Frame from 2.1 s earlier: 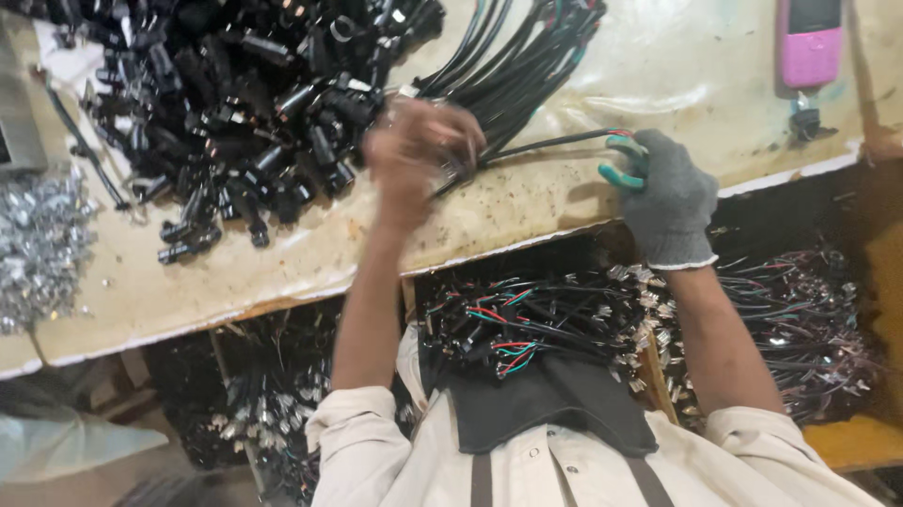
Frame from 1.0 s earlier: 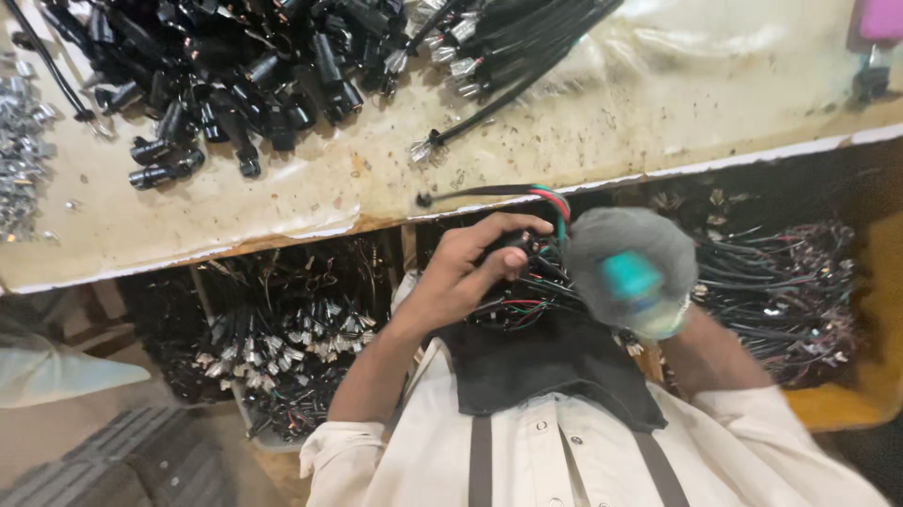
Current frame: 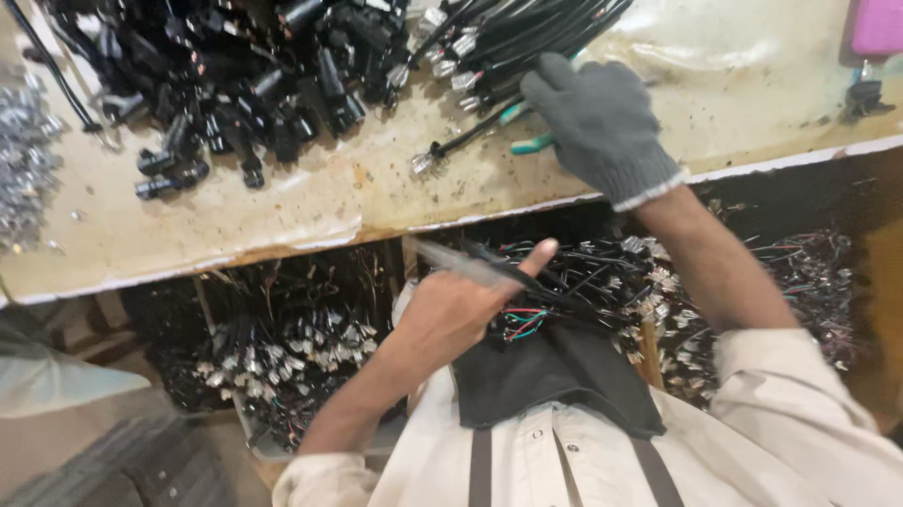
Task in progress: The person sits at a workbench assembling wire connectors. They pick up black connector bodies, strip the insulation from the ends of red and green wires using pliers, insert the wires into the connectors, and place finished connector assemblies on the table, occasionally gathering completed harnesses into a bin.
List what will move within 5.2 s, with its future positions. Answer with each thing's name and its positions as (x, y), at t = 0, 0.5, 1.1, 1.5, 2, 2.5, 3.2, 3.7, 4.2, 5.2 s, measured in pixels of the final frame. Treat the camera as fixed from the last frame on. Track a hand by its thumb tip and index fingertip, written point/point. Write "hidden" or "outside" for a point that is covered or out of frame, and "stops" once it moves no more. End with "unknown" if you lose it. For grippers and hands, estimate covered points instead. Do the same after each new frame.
green-handled pliers: (531, 127) (463, 157) (525, 166) (558, 128) (560, 200) (560, 177) (607, 286) (735, 260) (736, 91) (596, 146)
black cable with colored wires: (466, 261) (564, 332) (571, 334) (571, 334) hidden hidden hidden hidden hidden hidden
black cable with colored wires: (501, 113) (446, 142) (469, 131) (479, 139) (481, 168) (485, 151) (511, 173) (474, 202) (554, 183) hidden
black connector body: (487, 289) (472, 336) (463, 339) (463, 339) hidden hidden hidden hidden hidden hidden
black connector body: hidden hidden hidden hidden hidden hidden (506, 260) (509, 265) (527, 276) hidden
left hand: (499, 298)/(537, 250) (505, 356)/(501, 333) (487, 232)/(483, 195) (461, 174)/(466, 137) (464, 172)/(468, 143) unknown
right hand: (545, 139)/(536, 99) (485, 145)/(480, 129) (533, 144)/(509, 124) (585, 132)/(565, 81) (582, 186)/(561, 150) (571, 173)/(574, 157) (554, 273)/(554, 265) (640, 244)/(636, 249) (673, 97)/(676, 92) (623, 125)/(618, 102)

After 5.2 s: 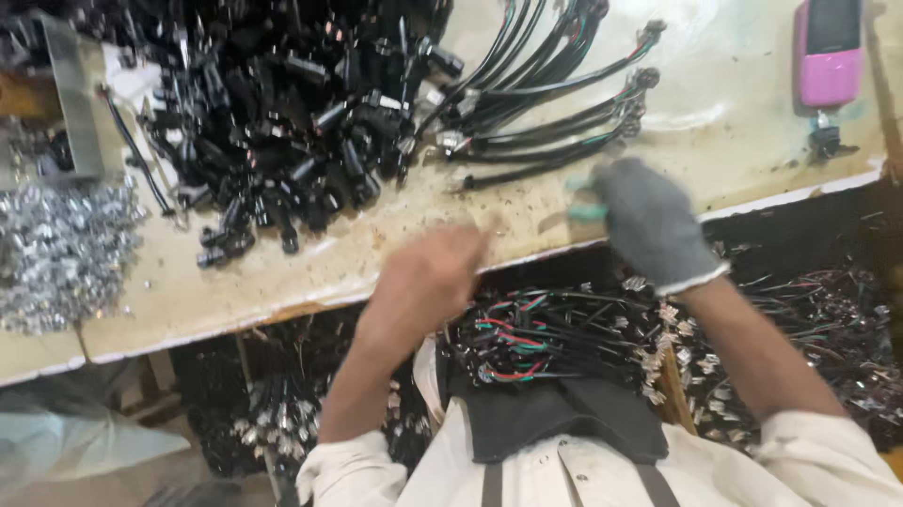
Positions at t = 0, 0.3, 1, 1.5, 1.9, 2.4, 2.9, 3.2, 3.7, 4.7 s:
green-handled pliers: (588, 200) (610, 146) (577, 241) (563, 318) (630, 278) (728, 239) (610, 165) (617, 195) (610, 120) (650, 187)
black cable with colored wires: (543, 146) (543, 146) (525, 178) (496, 195) (492, 200) (488, 231) (574, 302) hidden hidden hidden
black connector body: hidden (434, 65) (445, 195) (517, 286) (522, 293) (525, 310) (503, 310) hidden hidden hidden
black connector body: hidden hidden hidden hidden hidden hidden hidden hidden (358, 168) (457, 279)
left hand: (475, 257)/(497, 218) (423, 83)/(444, 54) (445, 204)/(454, 158) (524, 285)/(538, 267) (533, 297)/(544, 274) (539, 319)/(550, 291) (502, 336)/(537, 289) (431, 273)/(425, 242) (377, 186)/(347, 163) (472, 278)/(471, 257)
right hand: (611, 180)/(602, 161) (628, 147)/(619, 114) (588, 234)/(593, 220) (565, 297)/(552, 279) (579, 266)/(584, 261) (649, 253)/(643, 272) (614, 159)/(616, 141) (623, 193)/(630, 169) (623, 133)/(619, 111) (628, 183)/(639, 173)

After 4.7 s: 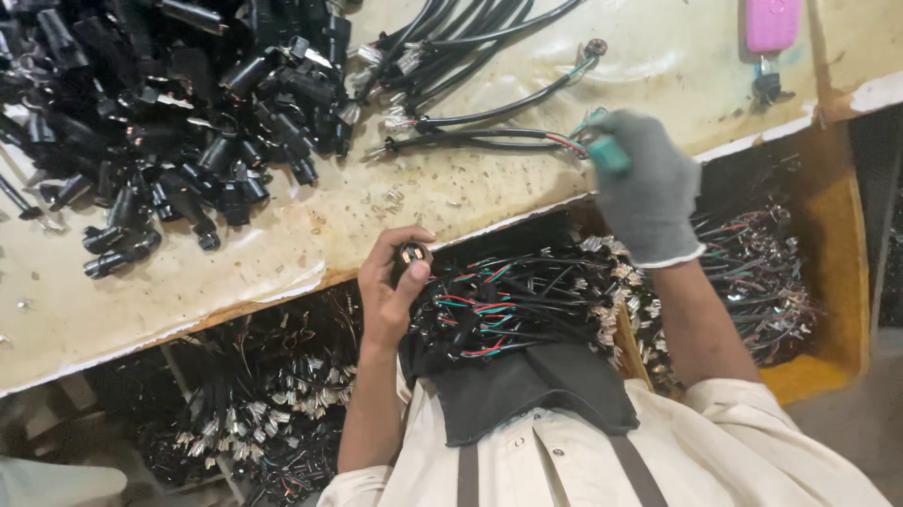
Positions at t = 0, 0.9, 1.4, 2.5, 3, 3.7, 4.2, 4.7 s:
green-handled pliers: (604, 144) (523, 317) (534, 311) (608, 152) (546, 171) (717, 224) (433, 178) (512, 159)
black cable with colored wires: (501, 134) (417, 199) (413, 211) hidden hidden hidden hidden hidden
black cable with colored wires: (501, 145) (501, 145) (501, 145) (531, 140) (483, 147) (442, 195) (477, 304) hidden
black cable with colored wires: (515, 107) (515, 107) (515, 107) (515, 107) (515, 107) (515, 107) (481, 116) (436, 129)
black connector body: (412, 258) (471, 267) (471, 277) hidden hidden hidden hidden hidden
black connector body: hidden hidden hidden (289, 169) (466, 225) (478, 274) (457, 315) hidden
left hand: (428, 255)/(424, 231) (493, 272)/(493, 242) (484, 281)/(493, 251) (310, 166)/(277, 151) (467, 238)/(472, 209) (498, 283)/(500, 252) (479, 334)/(494, 264) (412, 265)/(424, 237)
right hand: (581, 141)/(592, 129) (515, 286)/(510, 273) (526, 319)/(508, 276) (597, 164)/(617, 148) (543, 172)/(549, 152) (592, 237)/(589, 227) (433, 182)/(434, 145) (533, 145)/(531, 139)

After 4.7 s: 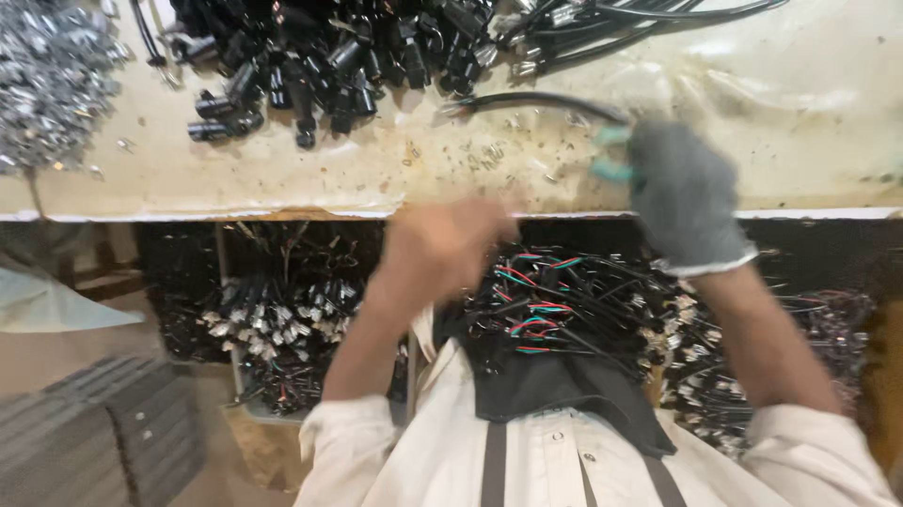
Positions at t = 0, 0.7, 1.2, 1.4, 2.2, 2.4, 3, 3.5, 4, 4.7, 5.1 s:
green-handled pliers: (614, 155) (652, 168) (660, 264) (770, 283) (574, 75) (537, 88) (696, 192) (628, 192) (603, 301) (790, 238) (754, 162)
black cable with colored wires: (550, 100) (580, 111) (489, 188) (504, 214) hidden hidden hidden hidden hidden hidden hidden
black cable with colored wires: hidden hidden hidden hidden hidden hidden (598, 147) (576, 137) (563, 162) (543, 182) (662, 317)
bunch of black cables: (607, 25) (607, 25) (607, 25) (607, 25) (601, 63) (588, 87) (603, 95) stops
black connector body: hidden (546, 222) (537, 240) (536, 264) hidden hidden hidden hidden hidden hidden hidden
black connector body: hidden hidden hidden hidden hidden hidden (477, 172) (483, 236) (552, 248) (555, 285) (543, 267)
left hand: (485, 226)/(510, 202) (547, 242)/(560, 211) (555, 253)/(561, 225) (554, 278)/(562, 248) (322, 130)/(245, 85) (333, 119)/(284, 74) (494, 194)/(488, 155) (498, 235)/(506, 229) (566, 255)/(581, 238) (581, 295)/(583, 223) (554, 282)/(593, 235)
right hand: (641, 147)/(643, 141) (634, 182)/(651, 163) (619, 239)/(615, 242) (696, 252)/(680, 283) (562, 97)/(597, 46) (563, 94)/(574, 74) (702, 199)/(699, 163) (628, 201)/(652, 183) (607, 258)/(602, 242) (710, 275)/(684, 288) (661, 162)/(681, 145)

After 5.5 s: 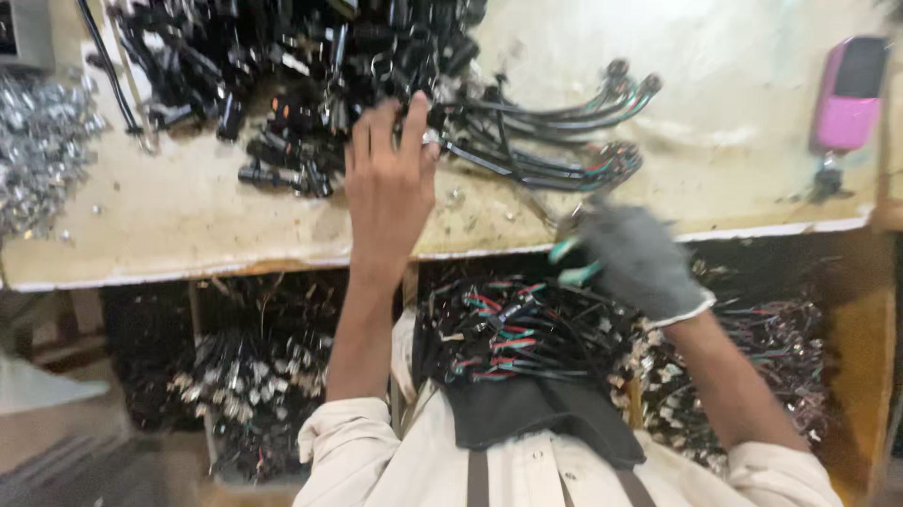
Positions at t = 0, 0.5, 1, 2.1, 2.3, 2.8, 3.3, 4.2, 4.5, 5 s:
green-handled pliers: (576, 261) (557, 238) (532, 243) (564, 245) (730, 269) (636, 209) (607, 117) (606, 242) (610, 222) (543, 350)
black cable with colored wires: (519, 183) (514, 157) (504, 153) (517, 188) (516, 191) (534, 187) (568, 364) (568, 359) (568, 359) hidden
black cable with colored wires: hidden hidden hidden hidden (565, 125) (565, 125) (549, 123) (545, 216) (541, 224) (500, 247)
black connector body: hidden (451, 61) (492, 274) (507, 280) (509, 285) (493, 280) (475, 377) hidden hidden hidden
black connector body: hidden hidden hidden hidden hidden hidden hidden (382, 116) (402, 164) (516, 283)
left hand: (436, 148)/(428, 103) (472, 69)/(459, 33) (500, 275)/(511, 252) (524, 280)/(522, 257) (524, 284)/(529, 263) (513, 294)/(520, 253) (494, 381)/(511, 343) (404, 141)/(405, 115) (433, 185)/(413, 152) (537, 296)/(548, 266)
right hand: (597, 245)/(589, 228) (577, 236)/(563, 212) (559, 250)/(549, 224) (542, 255)/(549, 242) (589, 271)/(599, 271) (578, 216)/(584, 210) (633, 117)/(616, 97) (611, 240)/(623, 220) (608, 217)/(632, 207) (556, 335)/(556, 313)

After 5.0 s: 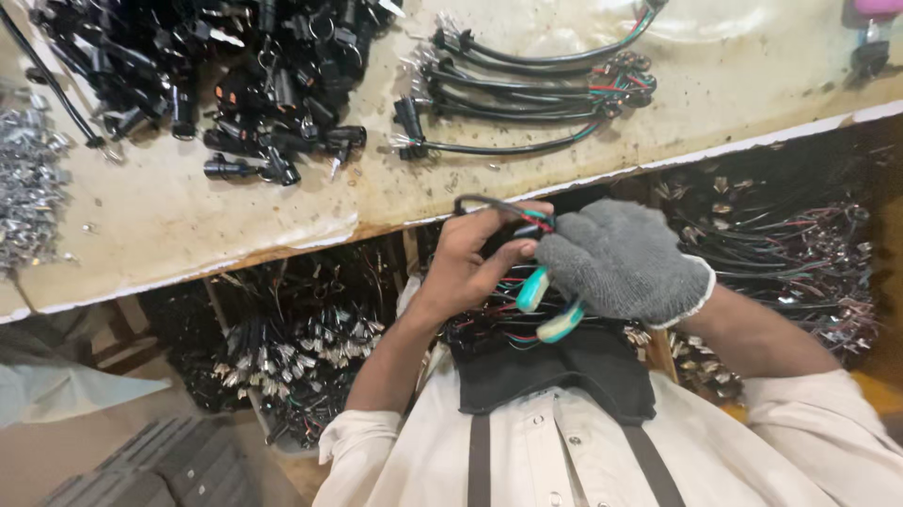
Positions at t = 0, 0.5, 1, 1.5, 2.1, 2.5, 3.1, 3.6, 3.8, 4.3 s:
green-handled pliers: (550, 300) (740, 231) (710, 137) (570, 194) (645, 267) (600, 226) (684, 123) (585, 181) (569, 182) (541, 295)
black cable with colored wires: (487, 201) (487, 206) (635, 325) hidden hidden hidden hidden hidden hidden hidden
black cable with colored wires: hidden hidden hidden (521, 97) (523, 142) (488, 136) (721, 296) hidden hidden hidden
black cable with colored wires: (508, 151) (508, 151) (508, 151) (508, 151) (508, 151) (508, 151) (508, 151) (496, 139) (493, 161) (445, 159)
black connector body: (511, 237) (525, 238) (529, 267) hidden hidden hidden hidden hidden hidden hidden
black connector body: (409, 118) (409, 118) (409, 118) (413, 109) (513, 236) (517, 238) (510, 253) (512, 235) hidden hidden
black connector body: (343, 138) (343, 138) (343, 138) (343, 138) (343, 138) (343, 138) (343, 138) (347, 131) (387, 182) (493, 233)
left hand: (535, 247)/(542, 213) (550, 252)/(549, 219) (542, 302)/(574, 242) (435, 109)/(397, 85) (527, 251)/(533, 219) (537, 249)/(532, 208) (514, 299)/(543, 239) (368, 138)/(341, 113) (398, 193)/(401, 155) (521, 240)/(531, 208)
right hand: (564, 283)/(560, 260) (630, 215)/(638, 216) (648, 128)/(650, 116) (578, 194)/(577, 176) (575, 240)/(576, 227) (556, 215)/(561, 204) (601, 149)/(606, 114) (600, 174)/(596, 148) (586, 183)/(578, 161) (551, 255)/(544, 247)

